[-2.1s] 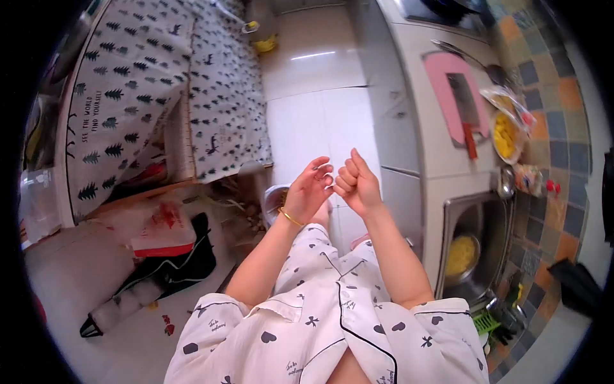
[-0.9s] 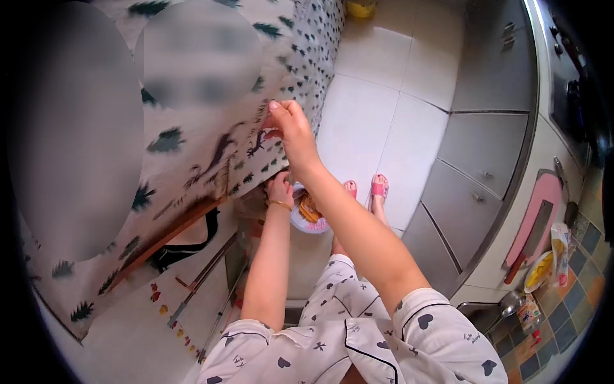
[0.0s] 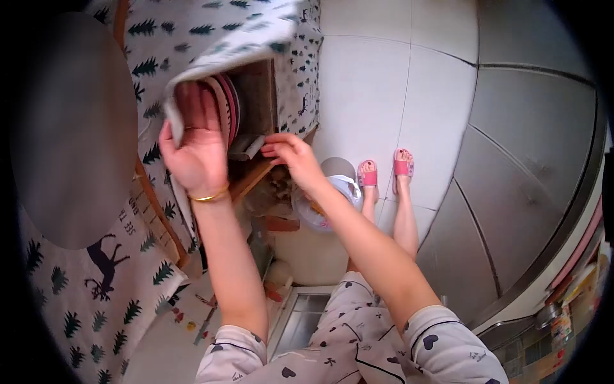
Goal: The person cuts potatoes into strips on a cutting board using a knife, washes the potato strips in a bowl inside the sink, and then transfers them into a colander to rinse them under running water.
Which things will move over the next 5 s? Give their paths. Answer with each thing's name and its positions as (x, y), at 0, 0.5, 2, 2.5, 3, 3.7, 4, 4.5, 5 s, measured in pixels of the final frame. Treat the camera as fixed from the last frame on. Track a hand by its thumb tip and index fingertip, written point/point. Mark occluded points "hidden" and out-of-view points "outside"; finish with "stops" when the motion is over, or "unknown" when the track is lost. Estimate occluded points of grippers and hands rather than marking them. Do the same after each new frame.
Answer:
pink plastic colander: (233, 108) (233, 108) (278, 144) (311, 170) (431, 329) (489, 368) (501, 348) (506, 327) (509, 320)
large steel bowl: (476, 330) (476, 330) (476, 330) (476, 330) (476, 330) (476, 330) (474, 324) (470, 302) (469, 314)
potato strips: (476, 325) (476, 325) (476, 325) (476, 325) (476, 325) (476, 325) (474, 325) (472, 303) (472, 315)
tree-print cover cloth: (235, 38) (192, 44) (215, 55) (233, 38) (256, 22) stops
light pink plastic basin: (215, 110) (200, 102) (213, 135) hidden hidden hidden hidden hidden hidden
left hand: (166, 120)/(175, 92) (155, 107)/(159, 92) (216, 138)/(204, 120) (234, 135)/(226, 114) (341, 299)/(340, 243) (468, 382)/(480, 371) (481, 362)/(490, 353) (489, 340)/(504, 330) (496, 329)/(515, 320)
right hand: (277, 144)/(268, 140) (207, 150)/(212, 124) (326, 156)/(338, 167) (382, 207)/(387, 219) (472, 368)/(472, 359) (461, 368)/(466, 363) (454, 344)/(458, 341) (452, 322)/(454, 318) (451, 333)/(452, 330)

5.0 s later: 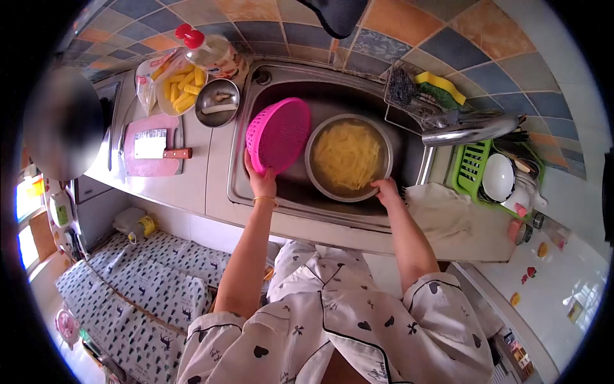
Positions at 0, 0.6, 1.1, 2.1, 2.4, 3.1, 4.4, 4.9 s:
pink plastic colander: (278, 136) (323, 132) (342, 147) (341, 148) (318, 141) (325, 145) (348, 148) (348, 148)
large steel bowl: (348, 157) (359, 179) (360, 190) (369, 197) (383, 192) (363, 153) (349, 146) (349, 146)
potato strips: (347, 155) (355, 176) (346, 162) (339, 146) (318, 141) (326, 144) (352, 149) (353, 153)
left hand: (270, 169)/(248, 150) (307, 164)/(306, 154) (316, 167)/(319, 159) (318, 167)/(320, 161) (298, 164)/(301, 158) (307, 169)/(310, 165) (345, 142)/(346, 145) (358, 121)/(366, 128)
right hand: (372, 182)/(377, 177) (392, 207)/(394, 200) (401, 200)/(402, 202) (416, 201)/(415, 202) (426, 208)/(425, 207) (372, 171)/(380, 168) (456, 137)/(439, 145) (369, 126)/(360, 124)

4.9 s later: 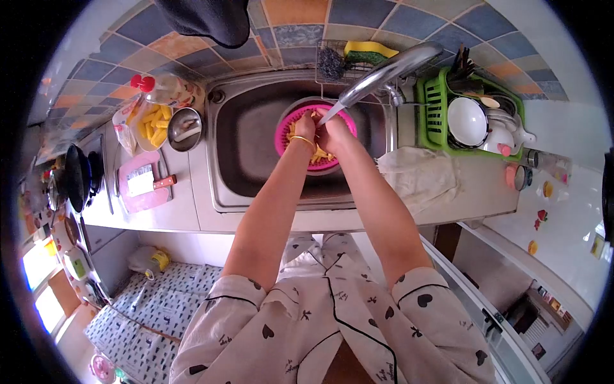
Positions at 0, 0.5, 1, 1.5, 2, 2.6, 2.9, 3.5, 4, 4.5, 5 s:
left hand: (309, 109)/(319, 113) (314, 111)/(312, 115) (313, 105)/(324, 110) (314, 104)/(327, 109) (312, 108)/(323, 110) (290, 135)/(296, 136) (291, 129)/(300, 133) (288, 130)/(301, 133) (304, 148)/(303, 129) (314, 136)/(307, 126) (308, 136)/(307, 127)
right hand: (318, 110)/(308, 111) (311, 102)/(302, 108) (307, 101)/(298, 106) (311, 98)/(302, 110) (310, 104)/(305, 112) (327, 127)/(334, 118) (310, 139)/(319, 122) (300, 147)/(298, 130) (324, 153)/(319, 135) (313, 128)/(323, 122) (319, 141)/(326, 126)

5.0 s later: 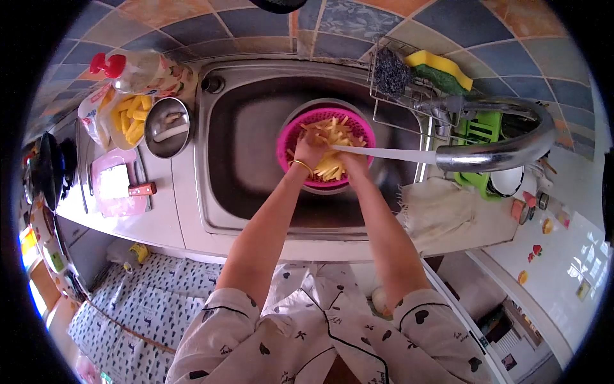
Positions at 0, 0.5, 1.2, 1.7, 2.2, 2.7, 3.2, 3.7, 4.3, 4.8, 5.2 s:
pink plastic colander: (325, 147) (325, 147) (325, 147) (325, 147) (329, 147) (299, 147) (287, 160) (296, 164) (300, 160) (306, 157) (281, 159)
potato strips: (330, 147) (323, 148) (320, 145) (325, 148) (328, 148) (305, 153) (293, 163) (297, 175) (303, 167) (310, 160) (283, 164)
left hand: (322, 144)/(322, 133) (312, 140)/(311, 133) (349, 139)/(350, 139) (292, 166)/(274, 163) (301, 164)/(294, 164) (270, 200)/(269, 190) (279, 228)/(269, 215) (275, 231)/(248, 211) (280, 217)/(258, 201) (287, 219)/(270, 201) (273, 213)/(257, 203)
right hand: (337, 154)/(346, 136) (332, 128)/(326, 131) (356, 147)/(353, 145) (420, 148)/(445, 143) (407, 155)/(422, 143) (351, 197)/(347, 181) (324, 209)/(334, 185) (347, 213)/(349, 189) (341, 196)/(342, 180) (349, 196)/(351, 178) (350, 208)/(352, 180)

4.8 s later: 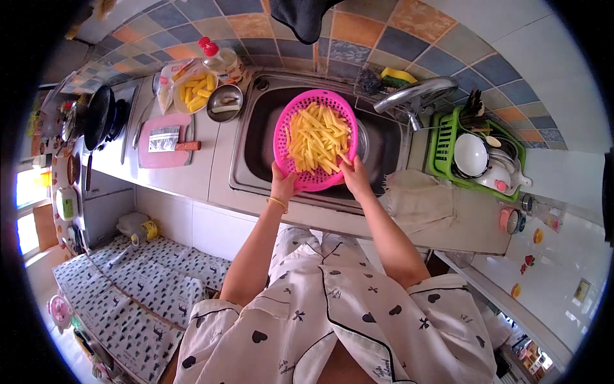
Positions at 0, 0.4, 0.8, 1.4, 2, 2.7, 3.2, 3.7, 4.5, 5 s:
pink plastic colander: (316, 140) (299, 140) (300, 140) (311, 138) (325, 153) (354, 166) (363, 169) (331, 159) (330, 162) (317, 163)
potato strips: (318, 138) (299, 141) (301, 139) (311, 137) (323, 153) (353, 166) (361, 169) (330, 160) (329, 162) (317, 162)
left hand: (296, 172)/(286, 160) (286, 172)/(276, 164) (291, 176)/(281, 166) (281, 181)/(291, 176) (298, 160)/(313, 144) (245, 134)/(275, 116) (301, 140)/(308, 134) (298, 165)/(317, 152) (279, 163)/(283, 148) (277, 174)/(282, 153)
right hand: (341, 163)/(344, 154) (342, 178)/(346, 163) (354, 168)/(363, 162) (339, 167)/(338, 154) (362, 183)/(358, 176) (389, 191)/(386, 188) (392, 195)/(389, 190) (367, 188)/(362, 183) (338, 203)/(341, 195) (313, 206)/(320, 194)

